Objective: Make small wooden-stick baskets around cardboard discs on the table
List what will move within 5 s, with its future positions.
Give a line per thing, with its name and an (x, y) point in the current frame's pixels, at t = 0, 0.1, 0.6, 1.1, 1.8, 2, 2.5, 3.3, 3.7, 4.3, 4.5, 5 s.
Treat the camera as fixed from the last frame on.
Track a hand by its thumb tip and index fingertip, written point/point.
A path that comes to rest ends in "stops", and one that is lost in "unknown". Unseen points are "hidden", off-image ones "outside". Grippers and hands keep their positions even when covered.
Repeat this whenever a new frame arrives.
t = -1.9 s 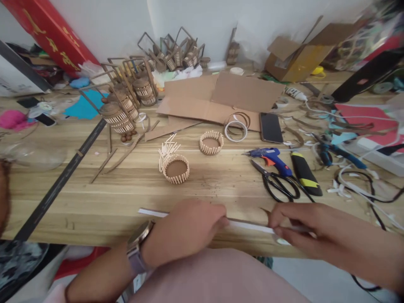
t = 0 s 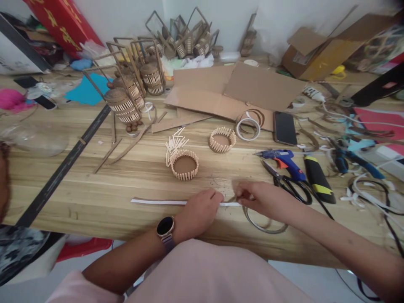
thin roll of double-sided tape: (266, 215) (266, 216) (273, 219) (274, 222) (279, 224) (278, 217) (278, 220) (278, 219) (278, 219) (275, 211) (271, 208) (268, 205)
left hand: (217, 204)/(219, 206) (216, 204)/(219, 207) (216, 203)/(220, 206) (218, 206)/(222, 208) (224, 206)/(237, 205) (224, 206)/(237, 206) (224, 207)/(236, 206) (218, 204)/(226, 207) (219, 205)/(229, 209) (230, 198)/(233, 194) (236, 200)/(236, 201) (235, 197)/(235, 204)
right hand: (242, 199)/(239, 200) (243, 199)/(238, 198) (244, 201)/(258, 215) (242, 199)/(256, 209) (245, 199)/(254, 205) (246, 199)/(251, 203) (245, 204)/(255, 211) (245, 202)/(255, 207) (245, 202)/(255, 208) (247, 200)/(255, 210) (250, 200)/(255, 209) (248, 197)/(253, 204)

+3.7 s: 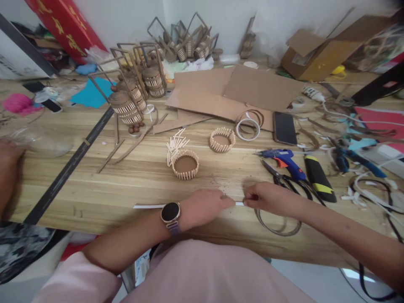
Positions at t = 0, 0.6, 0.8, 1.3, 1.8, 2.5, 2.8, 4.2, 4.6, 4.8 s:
long brown strip with white tape backing: (192, 205) (192, 202) (191, 201) (190, 200) (175, 198) (193, 200) (192, 199) (188, 198) (190, 198) (187, 202)
thin roll of double-sided tape: (278, 218) (275, 210) (271, 206) (267, 203) (262, 199) (242, 202) (248, 203) (242, 190) stops
black scissors: (287, 183) (287, 183) (287, 183) (287, 183) (287, 183) (287, 183) (287, 183) (264, 211) (251, 208) (253, 209)
left hand: (220, 204)/(229, 208) (230, 196)/(233, 193) (236, 199)/(236, 200) (235, 196)/(235, 203) (217, 172)/(218, 178) (236, 199)/(231, 200) (236, 211)/(231, 211) (228, 174)/(226, 182) (235, 183)/(231, 191) (235, 184)/(231, 190)
right hand: (246, 201)/(255, 207) (248, 199)/(256, 208) (250, 198)/(255, 207) (248, 195)/(253, 203) (259, 192)/(255, 197) (255, 185)/(245, 187) (239, 195)/(229, 184) (254, 223)/(249, 194) (238, 215)/(233, 199) (239, 212)/(238, 202)

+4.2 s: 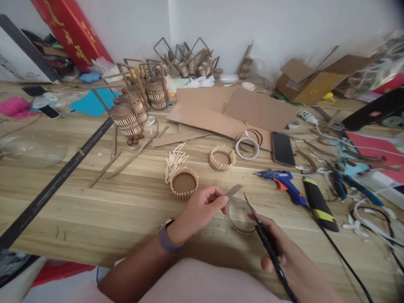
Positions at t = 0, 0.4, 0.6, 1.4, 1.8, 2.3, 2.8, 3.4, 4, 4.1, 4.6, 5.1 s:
round wooden-stick basket with cardboard base: (184, 183) (184, 183) (184, 183) (184, 183) (184, 183) (185, 180) (193, 169) stops
long brown strip with white tape backing: (186, 223) (188, 223) (185, 227) (222, 233) (234, 194) (241, 193) (249, 199) (219, 163) (205, 168) stops
black scissors: (266, 242) (254, 240) (255, 240) (310, 226) (322, 230) (309, 228) (312, 237) (267, 223) (246, 226) (242, 227) (238, 231) (240, 232)
left hand: (229, 198)/(227, 206) (236, 209)/(232, 216) (236, 209)/(232, 216) (220, 237)/(211, 253) (176, 157)/(164, 130) (183, 192)/(185, 190) (221, 223)/(226, 207) (233, 207)/(222, 171) (219, 197)/(216, 173) (219, 196)/(215, 173) (218, 198)/(215, 173) (219, 200)/(218, 175)
right hand: (255, 254)/(249, 219) (240, 245)/(233, 224) (240, 240)/(238, 228) (283, 216)/(294, 204) (296, 212)/(310, 206) (292, 212)/(296, 206) (288, 223)/(292, 210) (240, 215)/(250, 204) (235, 236)/(231, 210) (228, 242)/(225, 213) (229, 239)/(222, 220) (240, 244)/(224, 225)

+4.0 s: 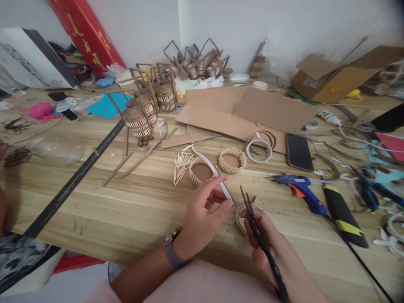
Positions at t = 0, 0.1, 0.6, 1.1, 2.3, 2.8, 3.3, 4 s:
long brown strip with white tape backing: (214, 171) (213, 171) (214, 171) (214, 172) (214, 172) (218, 174) (219, 177) (219, 178)
black scissors: (259, 236) (255, 237) (253, 242) stops
left hand: (229, 201)/(226, 177) (228, 201)/(225, 177) (227, 203)/(225, 177) (229, 205)/(227, 179) (229, 206)/(227, 179) (225, 195)/(220, 175) stops
right hand: (246, 244)/(241, 216) (239, 250)/(235, 219) (239, 247)/(231, 226) (252, 253)/(233, 230) (246, 250)/(233, 234) (237, 243)/(234, 232) (249, 253)/(233, 232) (242, 252)/(235, 235)

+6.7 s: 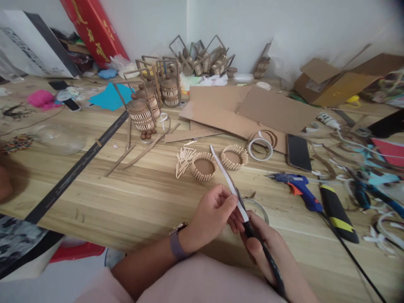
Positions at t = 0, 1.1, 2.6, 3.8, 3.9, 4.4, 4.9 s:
long brown strip with white tape backing: (229, 183) (232, 192) (234, 194) (241, 207) (241, 207) (245, 213) (250, 219)
black scissors: (253, 237) (255, 238) (256, 240) (260, 239) (260, 239) (260, 240) (260, 243)
left hand: (244, 194)/(234, 203) (240, 192)/(234, 203) (242, 199)/(234, 209) (242, 195)/(232, 208) (243, 196)/(232, 208) (245, 200)/(235, 212) (242, 197)/(235, 211)
right hand: (248, 239)/(238, 234) (255, 241)/(235, 233) (255, 245)/(236, 234) (244, 250)/(235, 229) (243, 245)/(235, 230) (238, 246)/(234, 233) (253, 244)/(241, 242)

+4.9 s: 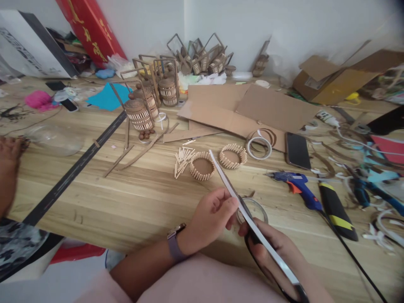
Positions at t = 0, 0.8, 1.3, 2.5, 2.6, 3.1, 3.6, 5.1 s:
long brown strip with white tape backing: (248, 219) (250, 225) (251, 225) (250, 222) (253, 225) (255, 226) stops
black scissors: (259, 242) (259, 243) (259, 243) (262, 248) stops
left hand: (241, 197)/(234, 210) (243, 200)/(234, 213) (250, 208)/(239, 219) (249, 210)/(238, 222) (251, 213)/(241, 225) (251, 212)/(242, 226) (245, 208)/(237, 225) (244, 206)/(238, 220)
right hand: (252, 244)/(240, 241) (255, 255)/(240, 242) (258, 252)/(239, 238) (264, 262)/(246, 247) (270, 264)/(245, 244) (263, 259)/(251, 251) (280, 269)/(245, 246) (266, 262)/(247, 250)

